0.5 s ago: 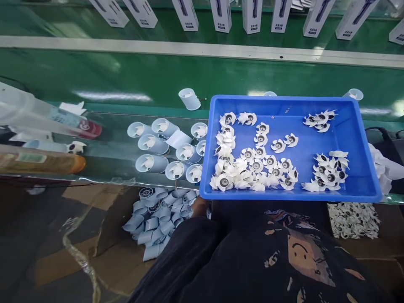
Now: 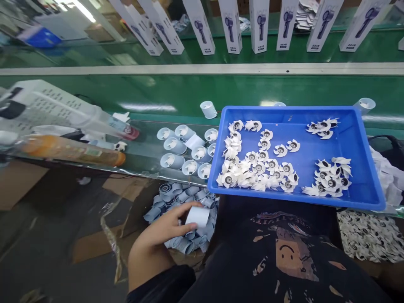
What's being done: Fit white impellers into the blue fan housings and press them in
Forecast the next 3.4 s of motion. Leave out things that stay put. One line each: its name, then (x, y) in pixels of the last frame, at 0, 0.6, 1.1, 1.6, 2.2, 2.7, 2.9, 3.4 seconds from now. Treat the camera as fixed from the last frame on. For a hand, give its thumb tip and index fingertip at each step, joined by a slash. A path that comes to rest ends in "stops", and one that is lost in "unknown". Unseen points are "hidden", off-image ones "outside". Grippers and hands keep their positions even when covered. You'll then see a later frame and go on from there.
light blue fan housing: (198, 217) (353, 230) (365, 244) (233, 193) (184, 198) (250, 187) (258, 188) (245, 165)
white impeller: hidden hidden hidden hidden hidden (284, 164) (266, 189) (249, 165)
left hand: (202, 221)/(201, 210) (386, 271)/(373, 219) outside/(383, 233) (240, 213)/(237, 175) (197, 211)/(188, 174) (258, 197)/(257, 167) (271, 198)/(265, 176) (253, 172)/(244, 150)

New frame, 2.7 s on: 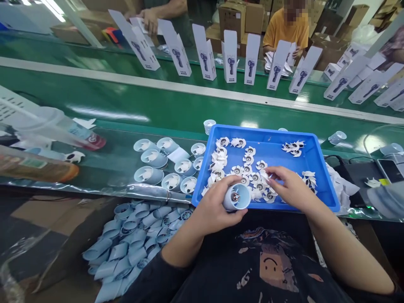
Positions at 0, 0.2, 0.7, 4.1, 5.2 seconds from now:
light blue fan housing: (237, 197) (245, 198) (232, 177) hidden hidden
light blue fan housing: hidden hidden hidden (228, 210) (308, 217)
translucent applicator bottle: (389, 201) hidden hidden (395, 200) outside
white impeller: (266, 176) (252, 197) (236, 177) hidden hidden
left hand: (245, 207)/(243, 178) (256, 207)/(251, 186) (239, 183)/(231, 163) (230, 229)/(221, 181) (337, 237)/(337, 214)
right hand: (270, 179)/(264, 173) (257, 198)/(250, 192) (271, 193)/(264, 187) outside outside/(402, 174)

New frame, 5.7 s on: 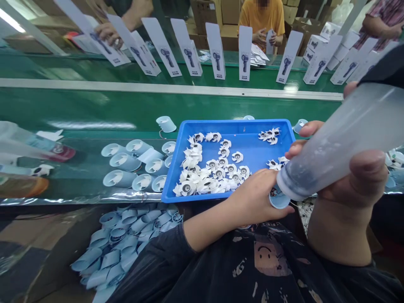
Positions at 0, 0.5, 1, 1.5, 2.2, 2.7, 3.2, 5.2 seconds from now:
light blue fan housing: (166, 125) (166, 125) (166, 125) (166, 125) (166, 125) (166, 125) (168, 119) (189, 121)
light blue fan housing: (279, 197) (202, 163) (203, 164) (214, 182) (232, 190) (241, 148) (248, 117) (248, 117)
translucent applicator bottle: (344, 136) (327, 158) stops
white impeller: hidden hidden hidden (239, 169) (232, 190) hidden hidden hidden
left hand: (291, 209)/(291, 185) (206, 167)/(195, 152) (205, 169)/(195, 151) (216, 193)/(212, 169) (232, 194)/(234, 175) (225, 112)/(223, 106) (179, 122)/(172, 108) unknown
right hand: (375, 156)/(325, 130) (256, 184)/(249, 173) (239, 182)/(240, 188) (238, 168)/(236, 165) (233, 185)/(228, 186) (264, 209)/(256, 210) (262, 204)/(257, 204) unknown

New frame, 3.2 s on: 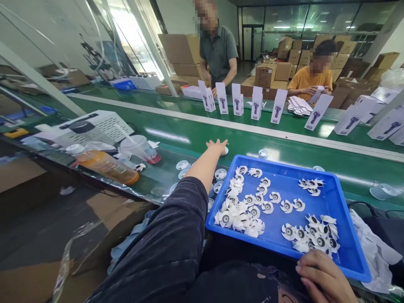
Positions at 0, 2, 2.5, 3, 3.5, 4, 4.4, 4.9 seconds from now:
light blue fan housing: (223, 151) (234, 152) stops
light blue fan housing: hidden hidden hidden hidden (330, 283) outside (346, 302) (241, 211)

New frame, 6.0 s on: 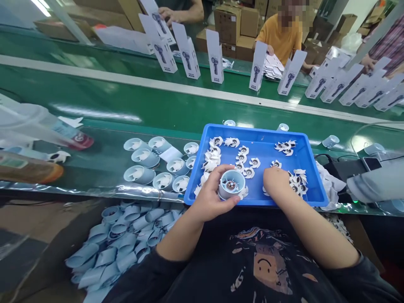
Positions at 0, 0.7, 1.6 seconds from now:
light blue fan housing: (231, 185) (243, 194) (245, 199)
left hand: (239, 197)/(232, 169) (247, 200)/(251, 181) (250, 206)/(251, 184)
right hand: (265, 178)/(266, 176) (253, 195)/(246, 191) (257, 200)/(251, 194)

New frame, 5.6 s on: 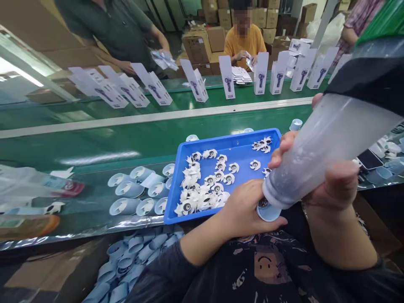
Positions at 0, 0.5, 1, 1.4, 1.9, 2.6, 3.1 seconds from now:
light blue fan housing: (269, 209) (272, 208) (201, 191) (198, 193) (176, 198) (205, 203) (201, 201)
translucent applicator bottle: (331, 135) (325, 144) (340, 161) (340, 161) (340, 161) hidden hidden
white impeller: hidden hidden hidden (220, 166) (214, 163) (165, 208) (166, 208)
left hand: (286, 218)/(279, 195) (293, 222)/(284, 191) (212, 192)/(204, 179) (211, 194)/(204, 180) (192, 202)/(181, 184) (219, 209)/(213, 186) (209, 205)/(201, 184)
right hand: (329, 159)/(285, 146) (336, 162)/(301, 142) unknown

